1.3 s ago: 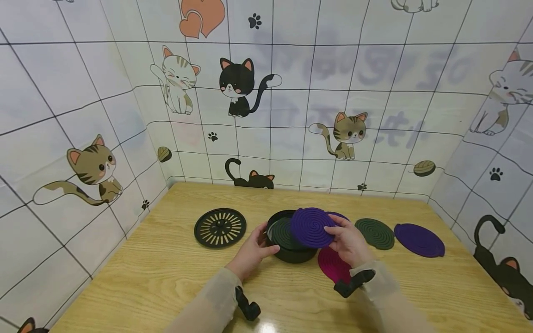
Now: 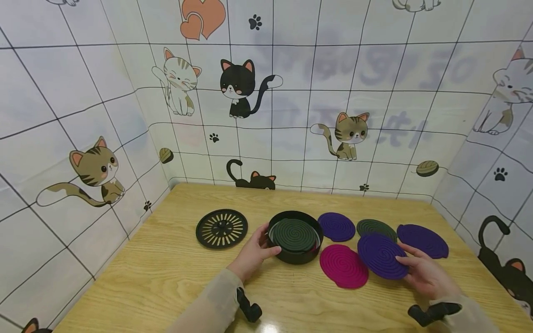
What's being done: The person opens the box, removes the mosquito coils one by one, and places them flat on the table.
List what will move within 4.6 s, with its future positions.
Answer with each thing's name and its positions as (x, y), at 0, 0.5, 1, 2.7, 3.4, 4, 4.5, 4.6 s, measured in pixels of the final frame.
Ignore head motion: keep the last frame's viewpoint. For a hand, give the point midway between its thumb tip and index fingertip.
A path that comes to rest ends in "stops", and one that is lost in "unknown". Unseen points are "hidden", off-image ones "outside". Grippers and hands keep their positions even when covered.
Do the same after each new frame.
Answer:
purple mosquito coil: (383, 256) (394, 268) (396, 272) (395, 277) stops
right hand: (400, 251) (411, 260) (412, 265) (426, 270) (354, 229) (314, 215) (303, 220) (302, 221)

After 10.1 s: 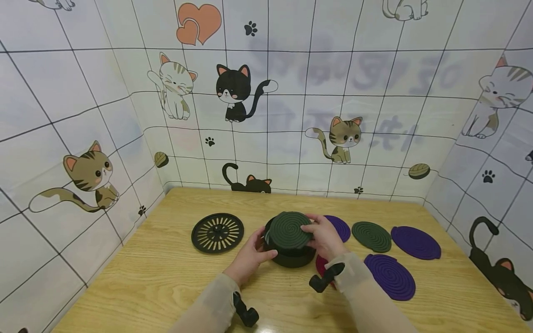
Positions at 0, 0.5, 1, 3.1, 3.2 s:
green mosquito coil: (291, 230) (304, 227) (328, 229) hidden (442, 279)
right hand: (307, 220) (320, 220) (343, 222) unknown

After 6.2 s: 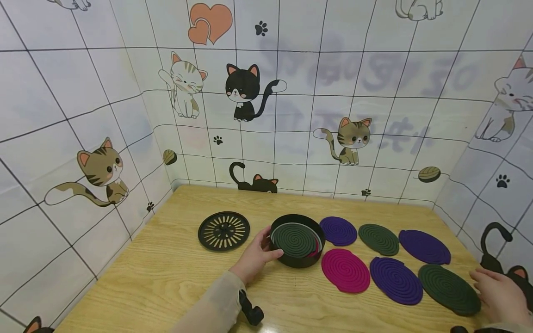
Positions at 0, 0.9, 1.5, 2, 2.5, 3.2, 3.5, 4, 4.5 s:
right hand: (484, 274) (344, 218) (311, 219) (306, 223) stops

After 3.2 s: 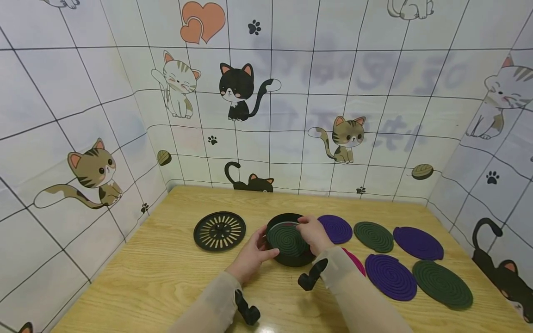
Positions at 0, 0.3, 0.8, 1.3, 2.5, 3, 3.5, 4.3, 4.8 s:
green mosquito coil: (288, 240) (287, 239) (287, 237) (287, 236) (287, 233) (299, 229) (316, 235) (346, 271) (363, 301)
right hand: (301, 224) (303, 222) (302, 224) (301, 223) (303, 221) (315, 218) (330, 224) (358, 256) (370, 280)

